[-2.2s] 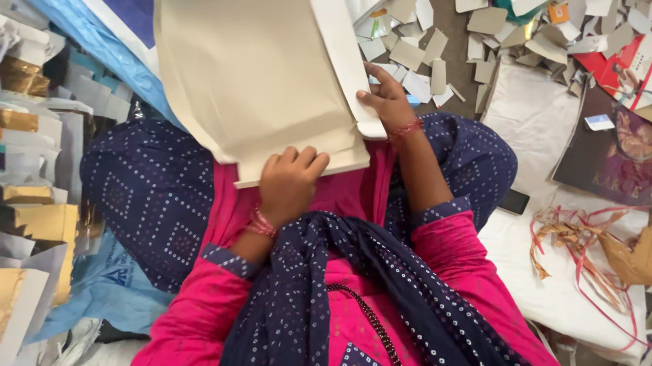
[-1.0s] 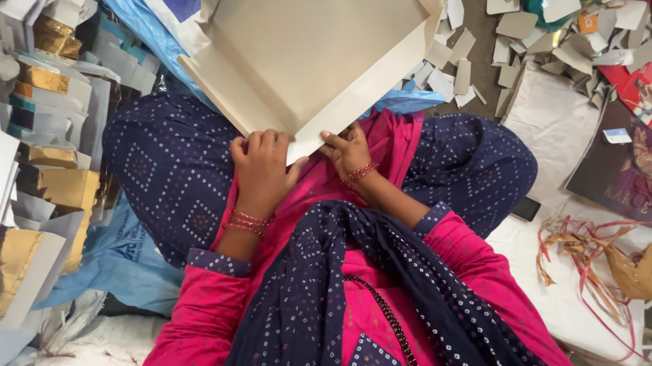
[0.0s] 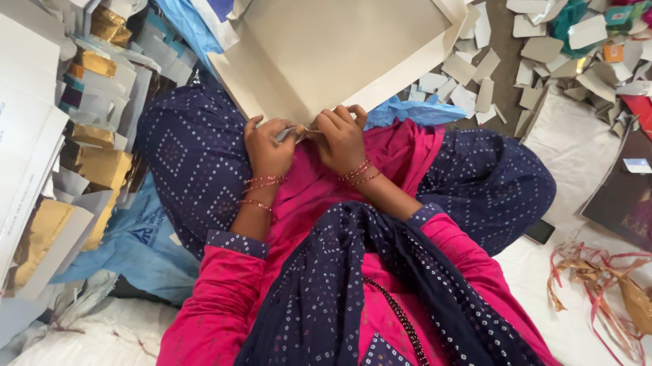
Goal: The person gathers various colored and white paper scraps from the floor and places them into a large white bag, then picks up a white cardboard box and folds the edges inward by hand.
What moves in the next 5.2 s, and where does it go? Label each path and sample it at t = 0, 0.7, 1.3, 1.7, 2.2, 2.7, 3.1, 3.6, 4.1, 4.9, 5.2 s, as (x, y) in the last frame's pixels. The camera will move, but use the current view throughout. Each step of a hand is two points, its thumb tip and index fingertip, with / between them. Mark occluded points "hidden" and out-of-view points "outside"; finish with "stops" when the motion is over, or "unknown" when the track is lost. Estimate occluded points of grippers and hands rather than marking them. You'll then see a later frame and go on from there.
white cardboard box: (336, 36) (345, 49) (344, 43) (346, 57) (318, 43) (276, 56) (262, 114) (268, 108) (288, 115) (295, 52) (275, 54)
small white cardboard scrap: (291, 132) (254, 111) hidden hidden hidden hidden hidden hidden hidden hidden hidden
left hand: (300, 128)/(295, 129) (261, 99)/(261, 100) (356, 130)/(333, 101) (369, 145)/(363, 109) (329, 140)/(344, 127) (348, 143)/(335, 129) (389, 133)/(377, 128) (385, 120)/(386, 119) (410, 180)/(410, 175) (328, 166)/(336, 142) (341, 177)/(326, 173)
right hand: (309, 133)/(317, 131) (321, 141)/(320, 141) (418, 102)/(414, 98) (452, 79)/(470, 63) (434, 86)/(433, 90) (398, 97)/(401, 122) (391, 101)/(385, 116) (400, 98)/(387, 102) (398, 95)/(391, 99) (385, 124)/(392, 94) (373, 115)/(382, 110)

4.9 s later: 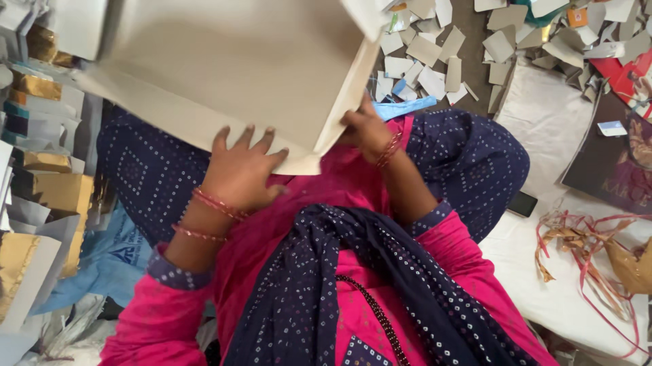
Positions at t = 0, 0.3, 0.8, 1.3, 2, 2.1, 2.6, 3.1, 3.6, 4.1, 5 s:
white cardboard box: (234, 56) (215, 60) (235, 69) (247, 70) (250, 76) (250, 75) (246, 73) (253, 70) (279, 69) stops
left hand: (283, 171)/(289, 145) (301, 178)/(287, 176) (294, 175)/(287, 168) (294, 173)/(287, 162) (319, 172)/(295, 157) (320, 172)/(296, 154) (329, 175)/(310, 158) (304, 160)/(303, 157) (297, 157)/(301, 147) (295, 155)/(299, 146) (299, 139)/(300, 138)
right hand: (343, 119)/(348, 86) (330, 110)/(339, 104) (330, 99)/(323, 64) (364, 69)/(345, 52) (344, 113)/(340, 92) (346, 113)/(337, 96) (344, 116)/(332, 114) (354, 111)/(339, 95) (357, 113)/(348, 108) (355, 116)/(351, 108) (354, 118)/(345, 106)

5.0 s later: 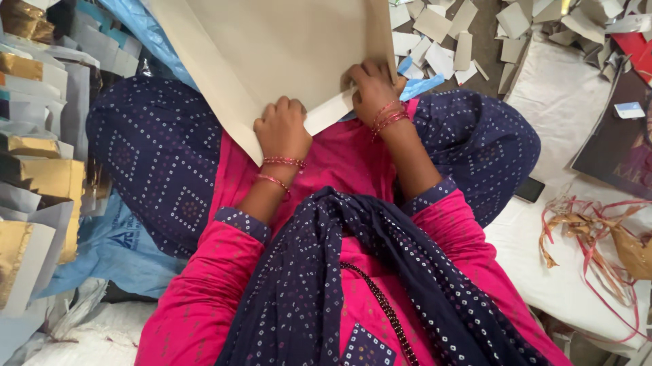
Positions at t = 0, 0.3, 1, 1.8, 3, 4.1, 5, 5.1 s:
white cardboard box: (283, 41) (278, 41) (266, 41) (265, 51) (260, 57) (256, 53) (252, 79) (252, 78)
small white cardboard scrap: hidden hidden hidden hidden (397, 69) (465, 40) hidden hidden
left hand: (302, 119)/(302, 118) (301, 113)/(303, 105) (299, 99)/(289, 94) (306, 144)/(285, 93) (379, 99)/(386, 60) (370, 94)/(376, 57) (315, 126)/(314, 82) (314, 121)/(313, 78)
right hand: (360, 97)/(350, 84) (348, 93)/(344, 77) (353, 111)/(350, 99) (363, 122)/(360, 112) (404, 62)/(402, 52) (450, 51)/(464, 24) (321, 180)/(300, 170) (309, 181)/(301, 170)

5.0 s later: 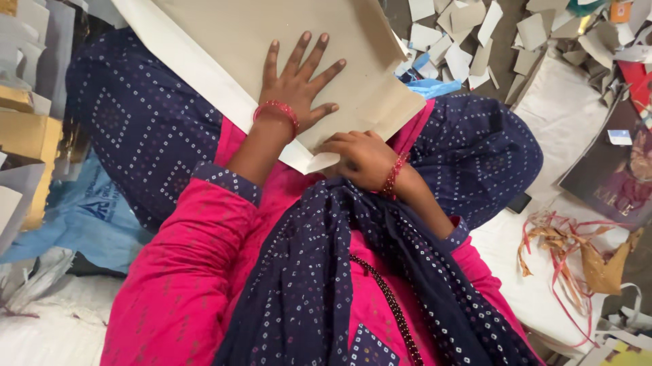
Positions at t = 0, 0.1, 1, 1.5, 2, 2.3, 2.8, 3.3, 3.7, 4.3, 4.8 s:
white cardboard box: (280, 46) (279, 45) (275, 38) (247, 36) (228, 36) (227, 21) outside outside outside outside outside
white cardboard strip: hidden hidden hidden hidden (371, 162) (599, 38) hidden hidden hidden hidden hidden
left hand: (335, 109)/(344, 61) (335, 103)/(343, 57) (320, 125)/(325, 74) (318, 84)/(307, 39) (316, 84)/(304, 38) (314, 90)/(305, 50) (308, 88)/(303, 67) (263, 45)/(239, 16) outside outside outside
right hand: (337, 167)/(317, 153) (324, 166)/(316, 154) (319, 154)/(319, 148) (332, 128)/(332, 127) (394, 151)/(393, 142) (567, 48)/(582, 26) (329, 68)/(382, 17) (395, 63)/(404, 30) (390, 66)/(395, 31) (417, 55)/(412, 37) (425, 40)/(427, 32)

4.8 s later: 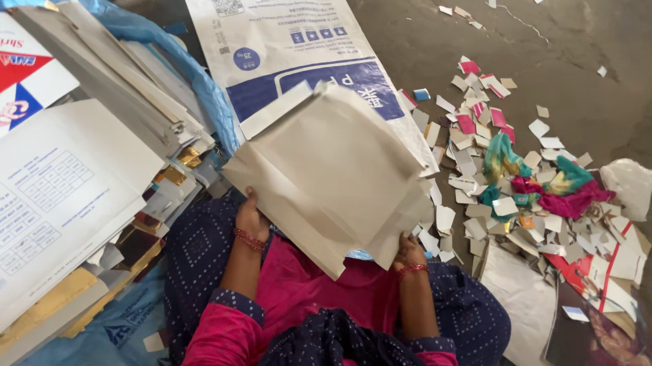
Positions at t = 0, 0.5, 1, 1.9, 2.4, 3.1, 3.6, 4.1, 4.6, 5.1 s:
white cardboard box: (328, 178) (339, 172) (332, 202) (356, 192) (351, 205) (336, 204) (343, 194) (356, 190) (325, 210) (306, 184)
left hand: (251, 188)/(263, 184) (253, 179)/(263, 181) (264, 170)/(270, 178) (273, 165)/(278, 170) (281, 164)/(282, 173) (285, 165)/(288, 171) (287, 162)/(288, 173) (295, 165)/(291, 182) (283, 171)/(287, 183) (233, 192)/(246, 188)
right hand: (402, 231)/(402, 226) (408, 238)/(399, 229) (426, 236)/(446, 223) (439, 151)/(436, 151) (426, 171)/(421, 172) (347, 128)/(348, 124) (369, 85)/(370, 86) (379, 85)/(376, 84) (346, 173)/(345, 152) (329, 292)/(325, 254)

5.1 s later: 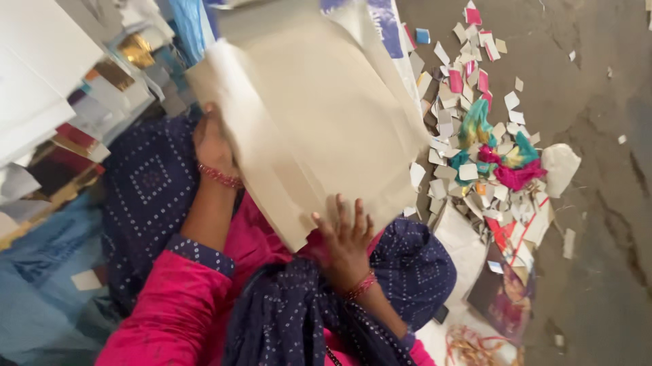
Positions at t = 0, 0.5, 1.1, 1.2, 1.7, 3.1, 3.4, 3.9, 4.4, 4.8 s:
white cardboard box: (311, 122) (340, 156) (389, 194) (403, 215) (442, 199) (325, 71) outside outside outside outside
left hand: (213, 107)/(232, 106) (268, 118)/(278, 129) (157, 56)/(187, 62) (243, 125)/(268, 91) (279, 207)/(290, 165) (238, 110)/(217, 72) (94, 50)/outside outside outside (272, 117)/(274, 126)
right hand: (311, 248)/(318, 211) (425, 225)/(424, 205) (460, 246)/(457, 237) (478, 247)/(482, 241) (496, 229)/(493, 230) (388, 193)/(390, 181) (385, 192)/(388, 179) (373, 193)/(374, 180) (373, 198)/(375, 186) (378, 192)/(384, 177)

